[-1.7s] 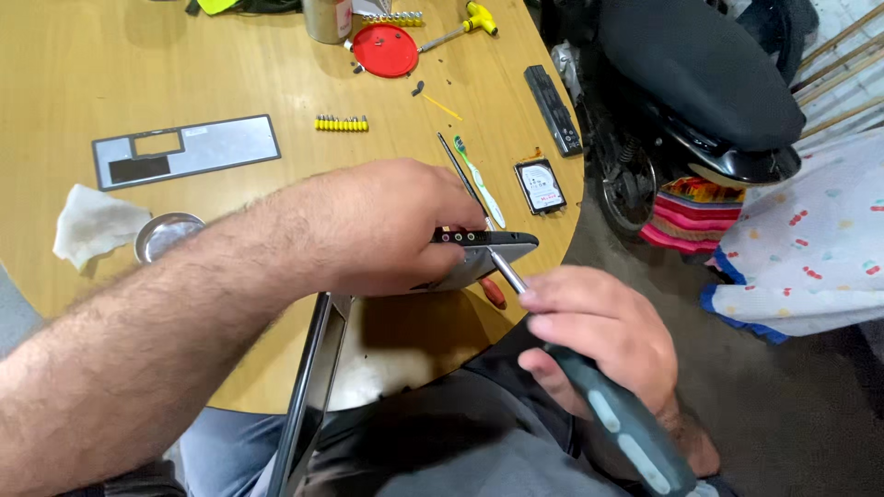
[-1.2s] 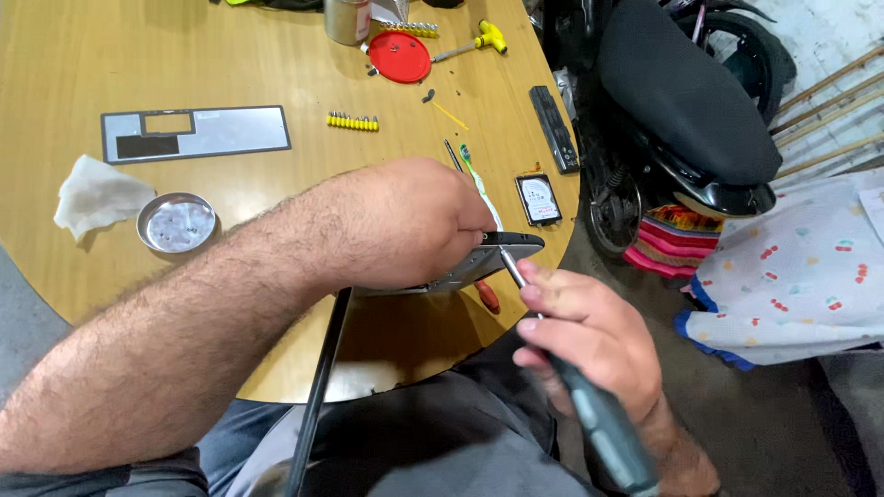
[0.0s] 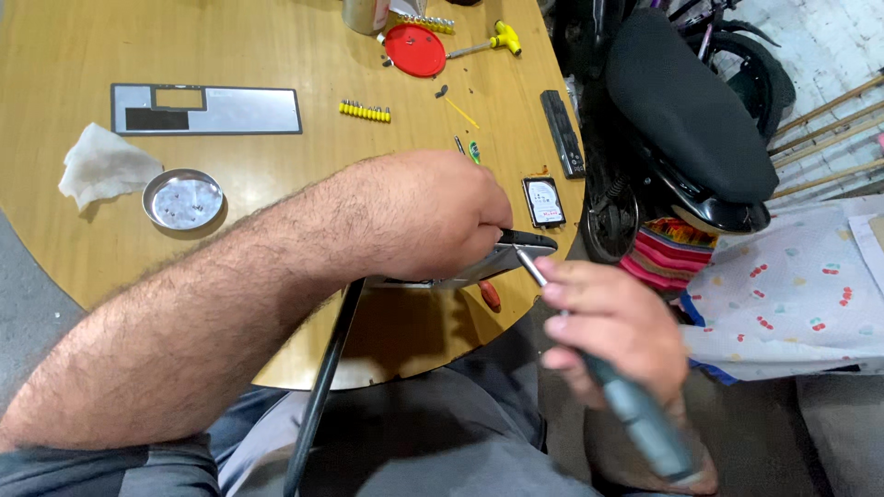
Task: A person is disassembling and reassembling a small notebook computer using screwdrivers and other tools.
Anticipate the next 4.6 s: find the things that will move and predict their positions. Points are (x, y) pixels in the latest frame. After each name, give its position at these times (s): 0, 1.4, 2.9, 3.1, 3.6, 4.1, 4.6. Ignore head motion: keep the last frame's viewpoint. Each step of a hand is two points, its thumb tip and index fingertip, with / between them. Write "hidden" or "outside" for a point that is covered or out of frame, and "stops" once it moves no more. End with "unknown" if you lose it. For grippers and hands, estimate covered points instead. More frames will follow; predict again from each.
small white and black notebook computer: (435, 280) (409, 273) (401, 267) (403, 265) (402, 267) (398, 270) (398, 277)
screwdriver with dark green and grey handle: (602, 370) (484, 388) (594, 312) (611, 304) (504, 369) (493, 375) (558, 318)
small metal screwdriver bit: (517, 248) (463, 242) (472, 242) (492, 245) (422, 235) (430, 237) (420, 248)
left hand: (482, 231)/(469, 244) (416, 235)/(453, 226) (396, 211)/(395, 215) (395, 210)/(397, 212) (398, 210)/(399, 210) (400, 211)/(399, 216) (403, 220)/(405, 228)
right hand: (553, 359)/(548, 326) (442, 350)/(454, 324) (572, 322)/(566, 285) (613, 321)/(597, 284) (454, 359)/(458, 328) (433, 350)/(450, 330) (497, 311)/(490, 288)

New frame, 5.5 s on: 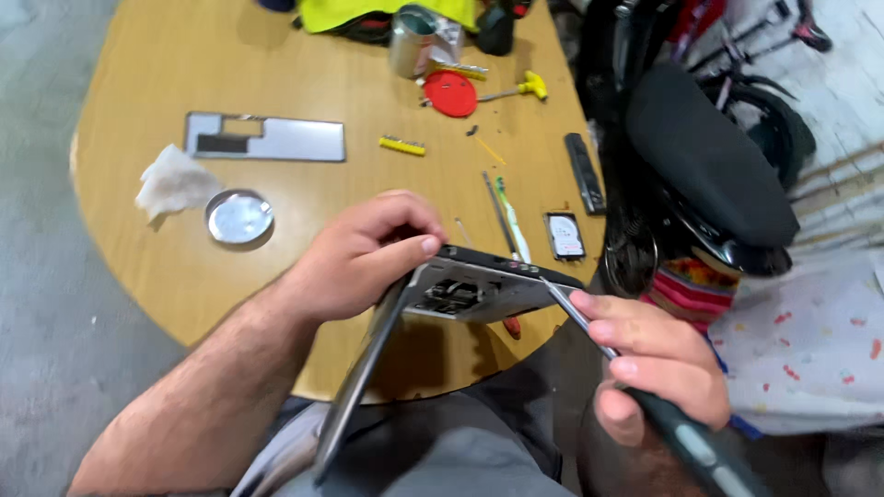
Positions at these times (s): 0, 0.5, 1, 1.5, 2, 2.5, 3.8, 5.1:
small white and black notebook computer: (442, 293) (504, 296) (504, 299) (506, 295) (510, 295) (513, 294) (542, 303) (538, 301)
screwdriver with dark green and grey handle: (646, 398) (675, 407) (616, 415) (650, 400) (727, 278) (725, 389) (644, 416) (713, 365)
small metal screwdriver bit: (543, 279) (575, 292) (560, 287) (561, 283) (569, 278) (595, 289) (561, 289) (576, 278)
left hand: (433, 241)/(440, 244) (513, 285)/(533, 278) (508, 280)/(538, 291) (501, 291)/(535, 292) (505, 292)/(533, 291) (503, 287)/(532, 287) (533, 318)/(574, 286) (525, 311)/(575, 275)
right hand: (619, 404)/(620, 366) (644, 410)/(652, 375) (564, 384)/(588, 371) (600, 376)/(601, 357) (686, 287)/(663, 271) (678, 385)/(672, 348) (593, 385)/(621, 373) (666, 349)/(655, 337)

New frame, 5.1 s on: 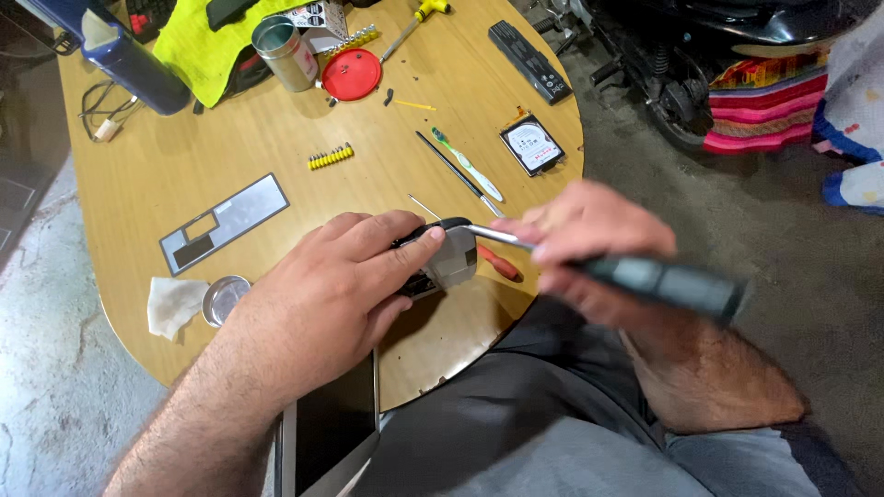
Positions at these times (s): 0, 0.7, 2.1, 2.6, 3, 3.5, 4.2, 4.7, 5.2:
small white and black notebook computer: (414, 283) (400, 279) (394, 290) (407, 284) (419, 277) (394, 285) (354, 298) stops
screwdriver with dark green and grey handle: (608, 269) (572, 323) (562, 156) (647, 293) (629, 305) (485, 263) (522, 407) (738, 422) (679, 426)
small metal screwdriver bit: (467, 226) (455, 236) (446, 234) (458, 235) (458, 235) hidden hidden (450, 335) (457, 354)
left hand: (410, 297)/(439, 236) (401, 285)/(414, 245) (406, 291)/(421, 252) (387, 292)/(425, 244) (395, 288)/(429, 246) (397, 296)/(423, 249) (446, 404)/(459, 354) (442, 352)/(452, 345) (457, 370)/(461, 364)
right hand: (540, 280)/(533, 267) (510, 325)/(506, 298) (504, 195)/(490, 187) (584, 306)/(571, 266) (579, 300)/(565, 286) (449, 240)/(455, 227) (479, 382)/(465, 358) outside/(676, 381) outside/(601, 398)

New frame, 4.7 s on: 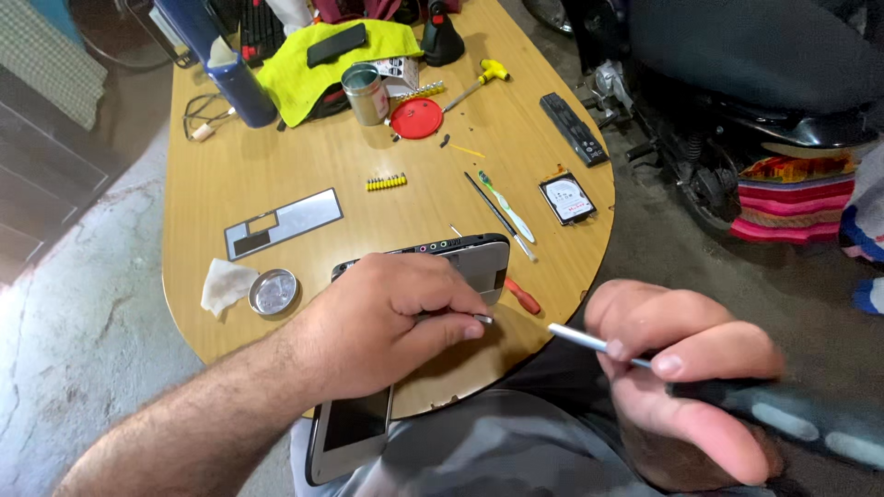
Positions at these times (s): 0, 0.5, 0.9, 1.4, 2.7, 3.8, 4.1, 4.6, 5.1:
small white and black notebook computer: (421, 269) (421, 269) (421, 269) (442, 289) (474, 289) (455, 287) (458, 285) (458, 282) (462, 289)
screwdriver with dark green and grey handle: (718, 393) (669, 384) (639, 361) (624, 358) (570, 353) (578, 334) (591, 317) (613, 245) (589, 220)
small metal screwdriver bit: (485, 319) (490, 332) (485, 336) (522, 271) (510, 266) (505, 258) (503, 257) (506, 255) (503, 263)
left hand: (480, 325)/(487, 323) (493, 335)/(494, 336) (493, 339)/(492, 341) (469, 316)/(486, 255) (449, 284)/(478, 260) (439, 265)/(487, 251) (444, 263)/(484, 253) (448, 266)/(489, 252) (434, 279)/(498, 260)
right hand: (751, 470)/(672, 361) (674, 450)/(609, 365) (643, 397)/(586, 344) (564, 338)/(568, 328) (540, 330)/(532, 317) (533, 307)/(535, 308) (531, 287)/(548, 304) (548, 262)/(569, 262) (542, 251)/(563, 245)

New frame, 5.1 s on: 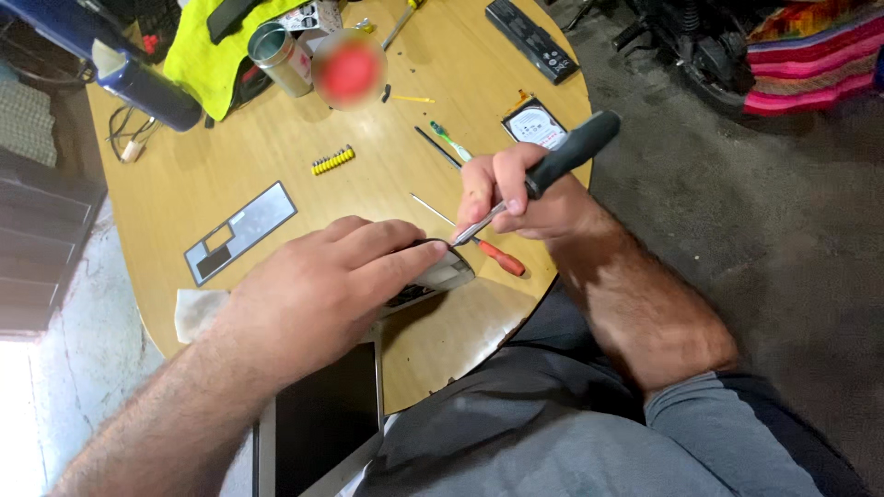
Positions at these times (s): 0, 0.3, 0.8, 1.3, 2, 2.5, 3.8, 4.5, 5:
small white and black notebook computer: (405, 294) (400, 300) (374, 291) (326, 309) (323, 317) (323, 326) (297, 332) (358, 298) (373, 275)
screwdriver with dark green and grey handle: (541, 173) (582, 226) (551, 323) (479, 357) (422, 360) (458, 341) (564, 256) (506, 243) (523, 241)
small metal screwdriver bit: (453, 244) (459, 250) (440, 248) (364, 275) (331, 283) (360, 269) hidden hidden hidden
left hand: (374, 285)/(439, 250) (381, 285)/(435, 251) (343, 284)/(351, 254) (312, 277)/(335, 264) (310, 279)/(338, 268) (305, 289)/(332, 273) (278, 475)/(252, 383) (350, 431)/(332, 395) (273, 332)/(262, 338)
right hand: (493, 224)/(516, 211) (520, 260)/(529, 259) (479, 294)/(499, 308) (414, 319)/(429, 326) (376, 332)/(385, 333) (398, 321)/(400, 319) (492, 264)/(483, 238) (474, 253)/(453, 258) (488, 262)/(483, 252)

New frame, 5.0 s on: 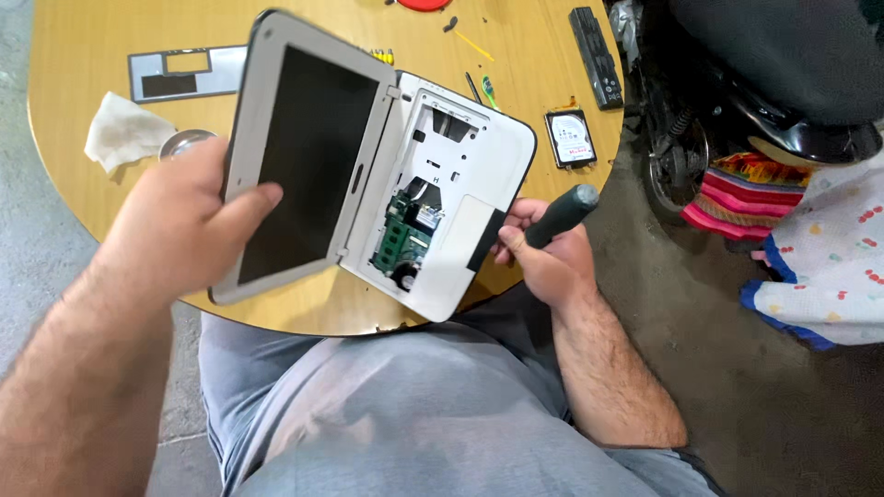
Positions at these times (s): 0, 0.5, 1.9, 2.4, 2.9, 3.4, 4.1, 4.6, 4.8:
small white and black notebook computer: (401, 186) (385, 218) (363, 205) (359, 218) (346, 221) (342, 214) (325, 200) (347, 208) (351, 208)
screwdriver with dark green and grey handle: (546, 225) (511, 283) (538, 279) (493, 290) (488, 266) (477, 258) (451, 242) (461, 230) (458, 235)
small metal screwdriver bit: hidden hidden (461, 305) (421, 272) (408, 268) (396, 266) (375, 260) (385, 252) (382, 257)
left hand: (267, 190)/(243, 192) (332, 130)/(314, 110) unknown
right hand: (503, 230)/(502, 219) (468, 292)/(467, 273) (494, 299)/(483, 282) (446, 291)/(460, 279) (449, 284)/(455, 260) (438, 280)/(439, 256) (419, 264)/(421, 243) (435, 248)/(434, 231) (431, 253)/(432, 236)

